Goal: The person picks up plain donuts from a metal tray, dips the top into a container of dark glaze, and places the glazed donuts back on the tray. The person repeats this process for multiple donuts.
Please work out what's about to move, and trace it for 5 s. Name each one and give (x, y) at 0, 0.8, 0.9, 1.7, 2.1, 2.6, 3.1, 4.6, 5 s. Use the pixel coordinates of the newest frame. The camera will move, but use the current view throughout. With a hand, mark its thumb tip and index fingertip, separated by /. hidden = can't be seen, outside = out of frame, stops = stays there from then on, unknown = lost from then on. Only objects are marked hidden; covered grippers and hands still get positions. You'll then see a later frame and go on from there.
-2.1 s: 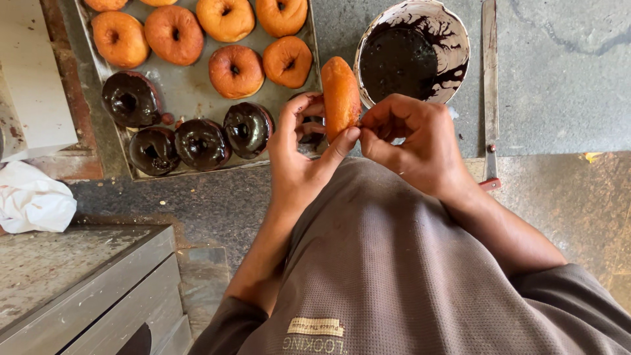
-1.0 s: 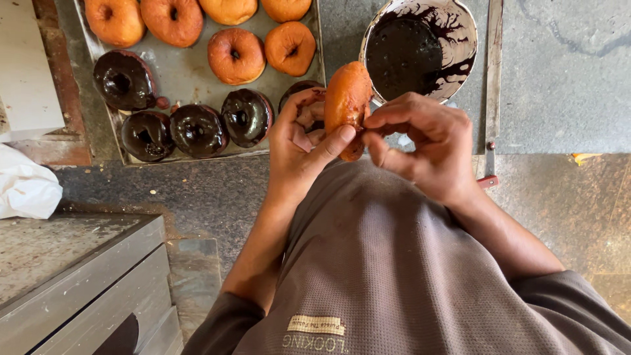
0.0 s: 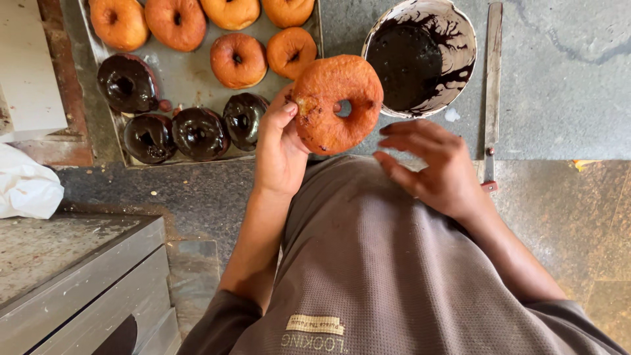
ring donut: (337, 105) (356, 111) (346, 114) (314, 113) (402, 127) (397, 126) (396, 80) (431, 65) (431, 61)
left hand: (288, 106)/(305, 77) (335, 134)/(334, 98) (328, 133)/(323, 99) (269, 112)/(285, 88) (373, 118)/(377, 103) (361, 124)/(360, 112) (315, 97)/(315, 88) (407, 119)/(375, 48) (456, 122)/(416, 31)
right hand: (380, 156)/(380, 141) (390, 113)/(394, 106) (382, 117)/(384, 110) (380, 146)/(383, 140) (412, 146)/(411, 80) (424, 157)/(410, 64) (396, 102)/(404, 48) (460, 58)/(437, 19) (460, 58)/(435, 23)

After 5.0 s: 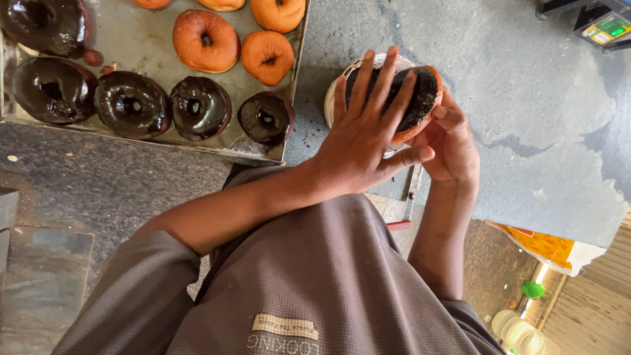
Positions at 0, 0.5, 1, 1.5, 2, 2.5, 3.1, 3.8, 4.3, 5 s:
ring donut: (411, 103) (427, 102) (438, 112) (440, 116) (445, 109) (427, 107) (419, 111) (431, 117) (418, 135) (418, 130)
left hand: (427, 157)/(412, 75) (403, 138)/(385, 79) (412, 156)/(418, 75) (395, 155)/(395, 83) (325, 172)/(348, 124) (350, 145)/(344, 87) (380, 180)/(398, 106) (379, 175)/(400, 106) (366, 183)/(387, 127) (371, 204)/(401, 133)
right hand: (439, 108)/(419, 75) (465, 112)/(436, 85) (477, 126)/(444, 93) (476, 135)/(451, 95) (445, 125)/(469, 72) (450, 120)/(447, 87) (456, 119)/(407, 108) (477, 117)/(425, 93) (460, 127)/(415, 96) (456, 120)/(419, 88)

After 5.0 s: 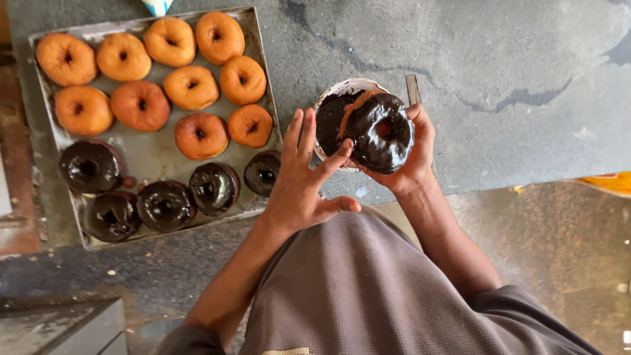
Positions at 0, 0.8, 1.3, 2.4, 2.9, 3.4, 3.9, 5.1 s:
ring donut: (379, 131) (416, 128) (418, 125) (406, 128) (372, 153) (324, 151) (147, 186) (87, 157)
left hand: (359, 211)/(351, 144) (355, 174)/(331, 108) (361, 186)/(324, 115) (330, 149)/(321, 122) (341, 151)/(338, 105) (280, 155)/(261, 118) (218, 210)/(118, 175) (150, 172)/(60, 122)
right hand: (408, 108)/(362, 98) (433, 110)/(391, 96) (431, 113)/(390, 96) (446, 111)/(412, 113) (409, 141)/(381, 110) (370, 127)/(343, 109) (231, 128)/(193, 142) (313, 122)/(281, 125)

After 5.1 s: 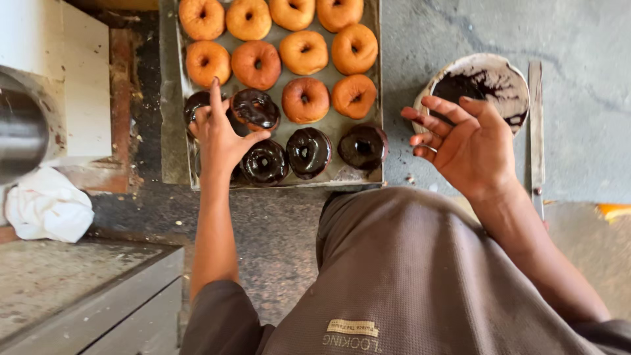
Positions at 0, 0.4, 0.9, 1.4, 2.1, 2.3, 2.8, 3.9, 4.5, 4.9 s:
ring donut: (306, 100) (306, 100) (310, 94) (318, 75) (425, 140) (425, 144) (422, 169) (449, 143) (460, 148) (441, 114)
left hand: (270, 136)/(213, 79) (315, 120)/(279, 47) (314, 117)/(314, 49) (336, 103)/(308, 36) (429, 177)/(422, 90) (425, 175)/(426, 89) (412, 172)/(434, 127) (476, 194)/(466, 95) (441, 137)/(427, 87) (368, 109)/(337, 86)
right hand: (466, 103)/(425, 104) (496, 99)/(453, 98) (549, 104)/(509, 96) (542, 109)/(500, 101) (457, 176)/(471, 95) (458, 177)/(471, 97) (451, 164)/(464, 120) (514, 152)/(504, 115) (488, 181)/(486, 101) (439, 141)/(434, 91)

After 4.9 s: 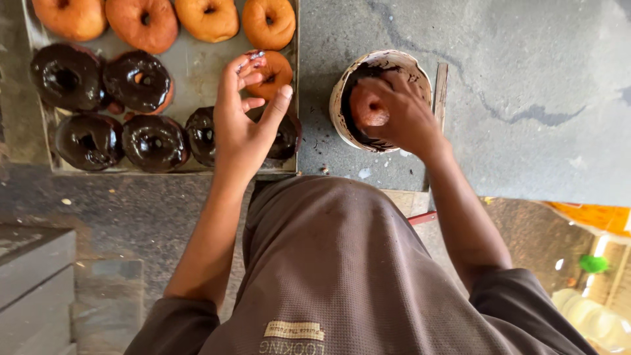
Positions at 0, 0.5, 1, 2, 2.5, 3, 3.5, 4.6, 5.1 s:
ring donut: (371, 103) (374, 105) (431, 90) (381, 98) (425, 90) (449, 105) (453, 102) (442, 117) (378, 126)
left hand: (287, 92)/(253, 58) (289, 99)/(257, 70) (344, 118)/(314, 58) (319, 119)/(281, 78) (375, 136)/(346, 75) (457, 160)/(433, 77) (413, 148)/(394, 86) (362, 136)/(352, 114) (329, 122)/(350, 114)
right hand: (365, 133)/(363, 79) (366, 132)/(355, 87) (426, 114)/(431, 47) (376, 122)/(369, 85) (434, 101)/(431, 58) (454, 126)/(453, 74) (464, 130)/(455, 72) (493, 119)/(438, 90) (435, 126)/(395, 103)

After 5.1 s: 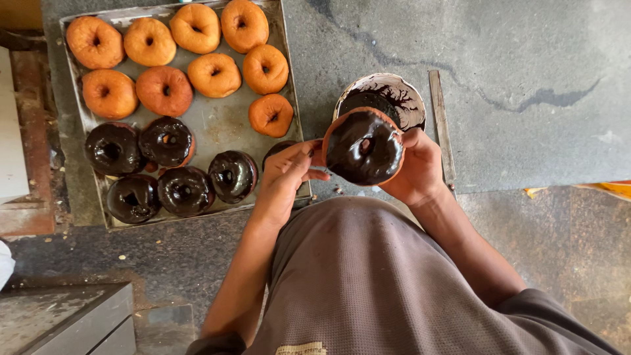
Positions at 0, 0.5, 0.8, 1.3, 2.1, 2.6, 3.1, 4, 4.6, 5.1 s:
ring donut: (364, 146) (312, 142) (221, 119) stops
small ring donut: (271, 115) (271, 115) (271, 115) (271, 115) (283, 105) (327, 109) (330, 98) (350, 137) (368, 120) (371, 136)
left hand: (306, 153)/(325, 142) (257, 153)/(267, 149) (139, 185)/(145, 178) (194, 160)/(188, 148) (287, 102)/(274, 75) (337, 119)/(324, 95) (339, 112)/(329, 76) (341, 141)/(332, 112) (322, 122)/(340, 107) (322, 135)/(336, 115)
right hand: (401, 139)/(361, 125) (340, 131)/(310, 115) (220, 100)/(207, 99) (260, 65)/(251, 62) (462, 102)/(447, 100) (425, 109)/(412, 106) (437, 110)/(426, 106) (367, 149)/(363, 118) (369, 155)/(385, 119) (359, 167)/(361, 108)

